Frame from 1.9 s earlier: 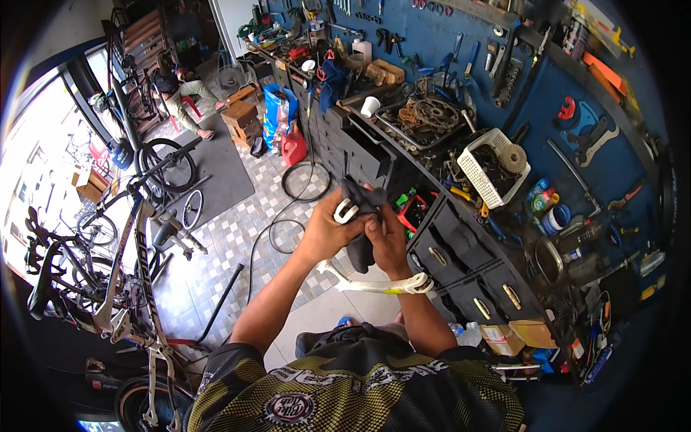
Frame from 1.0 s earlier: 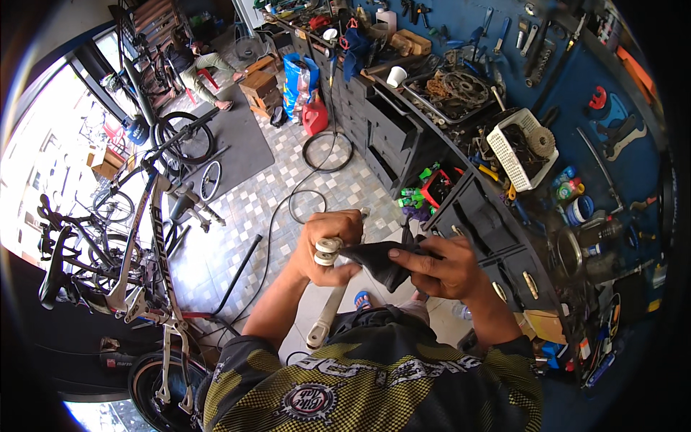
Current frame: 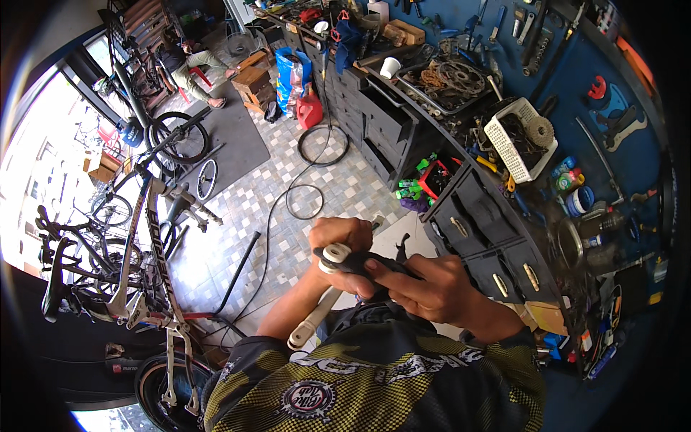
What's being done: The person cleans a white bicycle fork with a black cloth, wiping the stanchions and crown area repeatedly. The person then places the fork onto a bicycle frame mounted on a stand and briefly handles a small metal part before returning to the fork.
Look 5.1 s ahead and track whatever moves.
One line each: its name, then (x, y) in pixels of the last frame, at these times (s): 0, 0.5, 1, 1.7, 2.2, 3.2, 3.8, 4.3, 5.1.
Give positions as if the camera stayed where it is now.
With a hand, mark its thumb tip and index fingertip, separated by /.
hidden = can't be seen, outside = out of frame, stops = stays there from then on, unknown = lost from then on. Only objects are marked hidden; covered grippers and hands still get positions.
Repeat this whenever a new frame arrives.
white bicycle fork: (327, 300) (322, 272) (305, 307) (302, 289) (306, 272) (302, 298) (300, 290) (301, 297) (309, 293)
black cloth: (367, 267) (403, 268) (362, 271) (374, 274) (370, 280) (355, 280) (360, 285) (346, 284) (364, 279)
left hand: (362, 300)/(345, 253) (288, 311)/(308, 239) (344, 322)/(327, 250) (301, 309)/(305, 237) (269, 314)/(288, 246) (306, 314)/(320, 243) (331, 312)/(323, 241) (303, 310)/(325, 243) (360, 244)/(339, 246)
right hand: (392, 287)/(369, 265) (434, 284)/(421, 260) (407, 289)/(375, 271) (418, 290)/(389, 269) (414, 291)/(381, 273) (381, 288)/(353, 257) (383, 288)/(353, 258) (376, 293)/(347, 268) (366, 291)/(366, 255)

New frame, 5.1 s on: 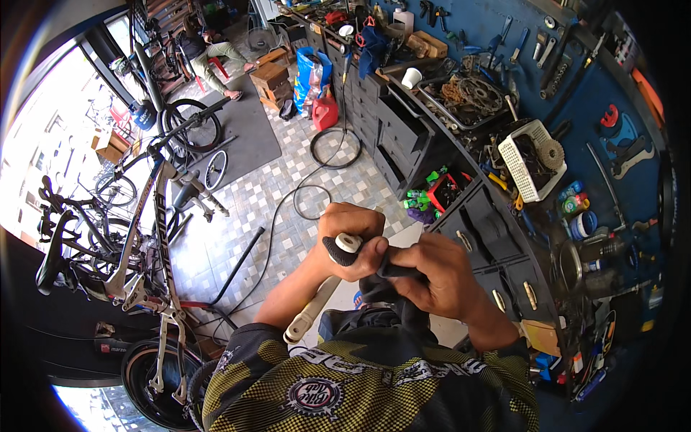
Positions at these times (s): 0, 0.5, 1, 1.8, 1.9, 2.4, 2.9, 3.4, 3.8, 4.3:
white bicycle fork: (327, 289) (329, 286) (327, 288) (324, 303) (324, 302) (335, 275) (321, 301) (328, 296) stops
black cloth: (383, 279) (367, 248) (366, 259) (390, 273) (394, 269) (405, 268) (400, 264) (398, 258) (402, 250) (395, 249)
left hand: (383, 245)/(360, 245) (378, 278)/(363, 233) (351, 306)/(352, 239) (347, 334)/(347, 258) (362, 325)/(349, 255) (313, 304)/(327, 243) (353, 324)/(343, 250) (381, 304)/(354, 249) (385, 283)/(348, 239) (386, 268)/(346, 233)
right hand: (384, 291)/(388, 256) (374, 265)/(377, 229) (373, 282)/(353, 259) (380, 294)/(363, 272) (377, 292)/(362, 269) (408, 279)/(391, 258) (399, 286)/(372, 265) (391, 283)/(366, 259) (395, 275)/(369, 248) (384, 267)/(364, 244)

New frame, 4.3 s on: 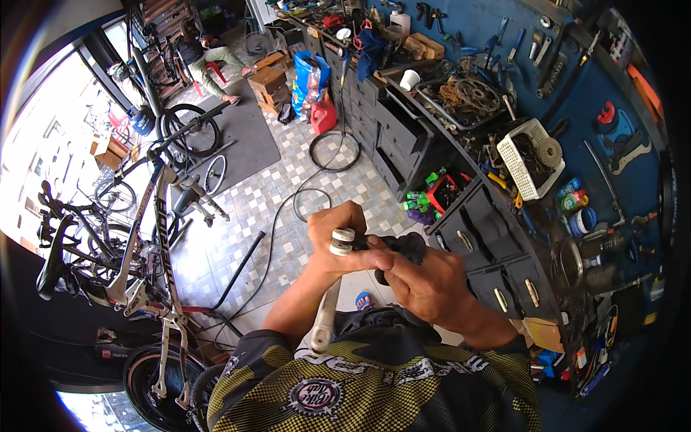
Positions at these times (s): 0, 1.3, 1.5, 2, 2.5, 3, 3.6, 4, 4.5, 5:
white bicycle fork: (331, 293) (324, 295) (331, 294) (335, 303) (324, 308) (333, 306) (341, 299) (373, 299) (360, 270) (361, 257)
black cloth: (399, 247) (421, 251) (425, 247) (427, 237) (425, 234) (420, 249) (423, 232) (431, 210) (445, 252) (396, 267)
left hand: (392, 266)/(351, 234) (402, 254)/(362, 243) (403, 271)/(367, 244) (396, 249)/(377, 224) (407, 249)/(376, 228) (408, 254)/(378, 232) (412, 240)/(381, 234) (430, 245)/(395, 243) (401, 192)/(368, 196) (387, 163)/(365, 155)
right hand: (389, 265)/(370, 243) (420, 252)/(413, 235) (411, 259)/(402, 242) (408, 253)/(399, 235) (412, 245)/(405, 226) (402, 255)/(398, 239) (404, 246)/(401, 228) (443, 192)/(449, 178) (448, 253)/(451, 209) (388, 251)/(385, 231)

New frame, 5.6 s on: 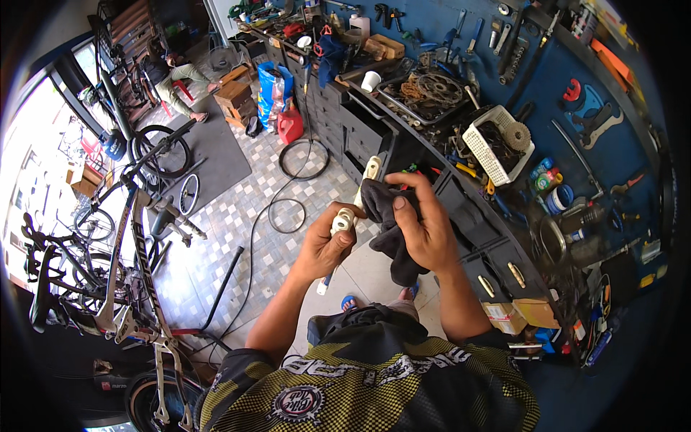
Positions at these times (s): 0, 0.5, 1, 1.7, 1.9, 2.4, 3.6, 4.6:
white bicycle fork: (348, 216) (359, 213) (328, 238) (320, 212) (324, 216) (304, 205) (324, 213) (324, 210)
black cloth: (389, 227) (389, 252) (427, 216) (402, 260) (397, 251) (414, 227) (387, 246) (389, 273)
left hand: (351, 237)/(361, 217) (374, 251)/(364, 232) (392, 271)/(370, 249) (391, 262)/(364, 240) (389, 257)/(365, 239) (374, 256)/(343, 236) (389, 253)/(359, 231) (381, 249)/(353, 227)
right hand: (398, 199)/(391, 191) (394, 250)/(398, 239) (438, 178)/(442, 174) (403, 252)/(406, 240) (395, 252)/(398, 238) (419, 226)/(421, 217) (389, 250)/(391, 235) (378, 252)/(375, 218)

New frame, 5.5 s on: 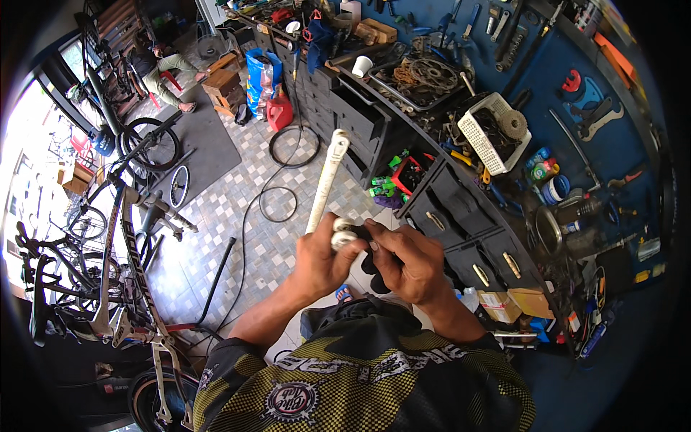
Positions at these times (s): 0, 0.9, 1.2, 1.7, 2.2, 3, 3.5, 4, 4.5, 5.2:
white bicycle fork: (321, 200) (317, 199) (315, 203) (301, 208) (303, 205) (311, 210) (315, 215) (318, 212) (325, 229) (272, 211)
black cloth: (373, 259) (375, 242) (383, 243) (381, 248) (378, 256) (380, 257) (380, 253) (381, 265) (411, 219) (417, 264)
left hand: (360, 241)/(342, 234) (371, 245)/(343, 228) (373, 247)/(346, 227) (378, 258)/(347, 238) (378, 253)/(349, 234) (385, 254)/(355, 231) (383, 252)/(356, 235) (383, 250)/(356, 231) (392, 260)/(365, 240) (381, 273)/(366, 257)
right hand: (380, 238)/(375, 217) (389, 242)/(383, 223) (398, 243)/(393, 228) (382, 257)/(374, 237) (380, 252)/(380, 240) (383, 253)/(389, 246) (380, 252)/(381, 241) (380, 254)/(384, 242) (414, 204)/(416, 194) (416, 257)/(415, 239)

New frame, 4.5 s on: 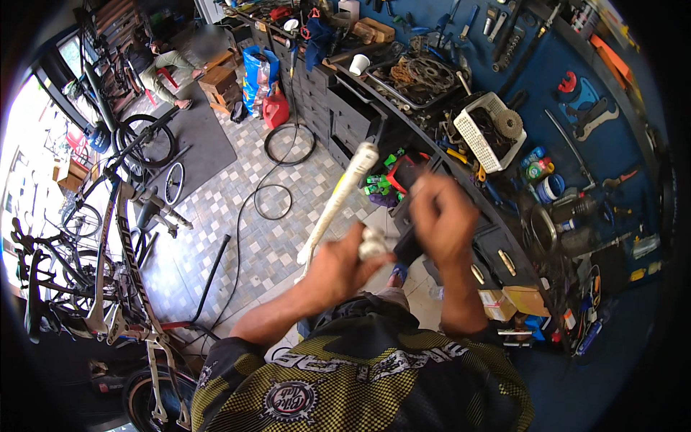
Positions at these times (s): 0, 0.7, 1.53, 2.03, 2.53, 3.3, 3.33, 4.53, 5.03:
white bicycle fork: (324, 221) (272, 203) (312, 205) (330, 210) (333, 207) (334, 222) (329, 223) (269, 223) (285, 246)
black cloth: (410, 211) (416, 255) (385, 294) (379, 291) (364, 284) (377, 290) (378, 290) (395, 247) (365, 208)
left hand: (390, 253)/(364, 233) (380, 265)/(365, 249) (373, 309)/(357, 284) (341, 279)/(335, 264) (345, 297)/(334, 273) (336, 343)/(346, 279) (341, 343)/(345, 279) (338, 186)/(321, 205) (338, 189)/(330, 192)
right hand: (413, 196)/(415, 186) (415, 249)/(414, 231) (387, 302)/(388, 293) (394, 294)/(388, 281) (381, 289)/(379, 281) (370, 300)/(362, 294) (373, 300)/(367, 294) (400, 253)/(398, 224) (365, 213)/(363, 194)

